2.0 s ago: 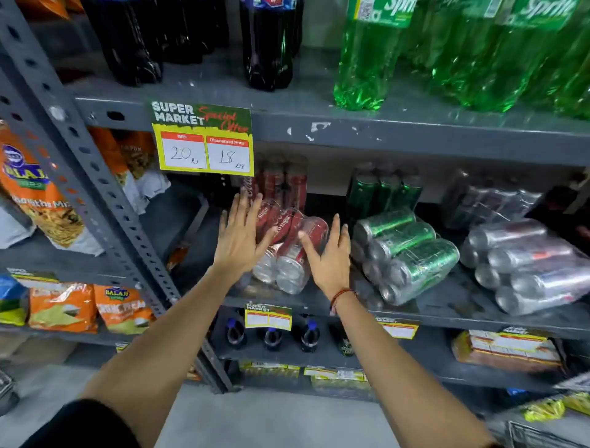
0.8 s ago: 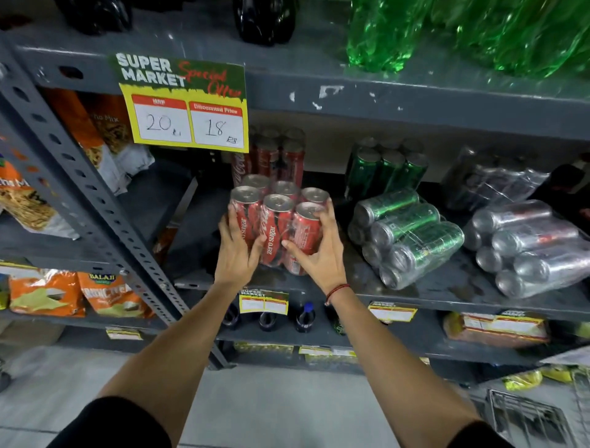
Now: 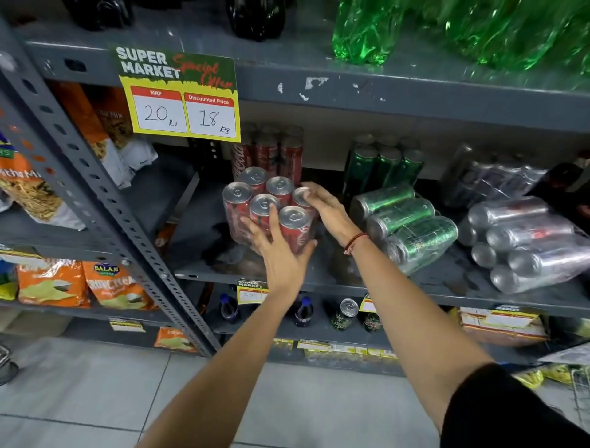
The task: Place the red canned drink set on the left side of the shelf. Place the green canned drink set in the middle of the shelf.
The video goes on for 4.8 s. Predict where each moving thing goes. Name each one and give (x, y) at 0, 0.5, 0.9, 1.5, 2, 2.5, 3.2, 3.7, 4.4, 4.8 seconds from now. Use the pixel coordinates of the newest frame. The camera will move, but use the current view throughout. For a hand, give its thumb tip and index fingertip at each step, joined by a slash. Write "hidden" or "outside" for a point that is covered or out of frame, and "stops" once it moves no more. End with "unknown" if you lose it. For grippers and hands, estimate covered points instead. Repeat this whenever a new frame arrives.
red Coca-Cola can six-pack: (268, 212) (249, 211) (248, 208) (260, 209) (231, 213) stops
green can six-pack: (402, 231) (402, 231) (402, 231) (402, 231) (402, 231) (399, 232) (406, 229) (410, 230) (414, 221) (415, 225)
left hand: (317, 240)/(272, 204) (235, 240)/(232, 190) (284, 216)/(231, 201) (225, 232)/(234, 184) (350, 178)/(335, 151) (404, 199)/(372, 185) (387, 247)/(354, 201) (420, 243)/(376, 205) (397, 248)/(391, 186) (406, 249)/(398, 182)
right hand: (301, 196)/(297, 189) (244, 222)/(269, 202) (253, 184)/(270, 163) (259, 206)/(297, 195) (409, 189)/(445, 187) (412, 225)/(448, 244) (412, 256)/(450, 210) (435, 206)/(448, 180) (419, 228)/(443, 214) (434, 218)/(450, 202)

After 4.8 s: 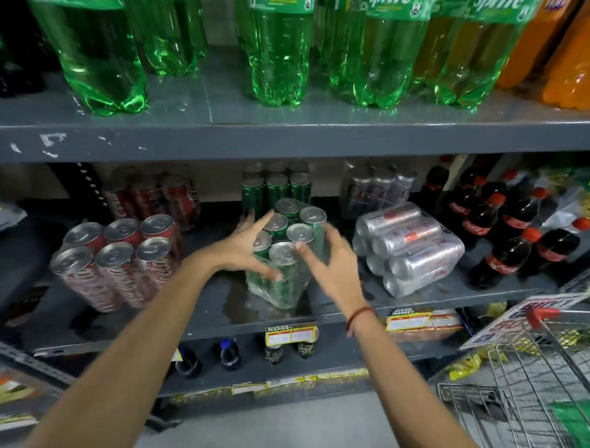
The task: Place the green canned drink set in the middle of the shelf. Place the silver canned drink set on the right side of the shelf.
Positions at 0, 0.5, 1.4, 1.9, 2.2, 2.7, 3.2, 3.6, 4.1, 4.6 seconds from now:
left hand: (281, 277)/(273, 209) (305, 274)/(265, 233) (259, 272)/(267, 218) (376, 207)/(355, 173) (414, 214)/(395, 196) (403, 219)/(388, 216) (401, 266)/(362, 240) (431, 269)/(382, 227) (429, 229)/(384, 211) (415, 219)/(400, 202)
right hand: (297, 243)/(320, 223) (295, 232)/(303, 208) (278, 253)/(316, 226) (430, 234)/(462, 231) (429, 239)/(466, 254) (431, 232)/(455, 232) (428, 269)/(454, 234) (444, 221)/(462, 191) (444, 241)/(442, 221) (410, 252)/(433, 235)

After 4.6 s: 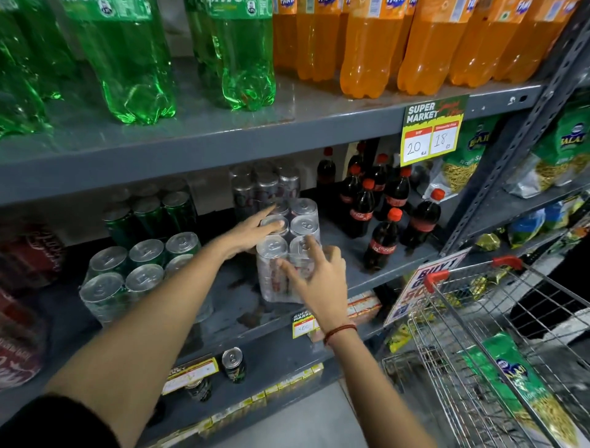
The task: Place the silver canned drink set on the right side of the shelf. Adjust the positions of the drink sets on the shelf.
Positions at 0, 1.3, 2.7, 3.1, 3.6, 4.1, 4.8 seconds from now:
green can six-pack: (143, 280) (143, 280) (143, 280) (143, 280) (143, 280) (152, 289) (162, 310)
silver Diet Coke can six-pack: (289, 249) (291, 246) (303, 260) stops
left hand: (288, 222)/(277, 205) (281, 267)/(267, 217) (288, 309)/(252, 271) (288, 311)/(252, 271) (191, 336)/(176, 323) (152, 344)/(106, 309) (142, 370)/(105, 334)
right hand: (280, 259)/(306, 235) (301, 230)/(325, 216) (330, 296)/(333, 256) (330, 298)/(334, 257) (277, 328)/(291, 312) (187, 333)/(210, 280) (206, 349)/(222, 298)

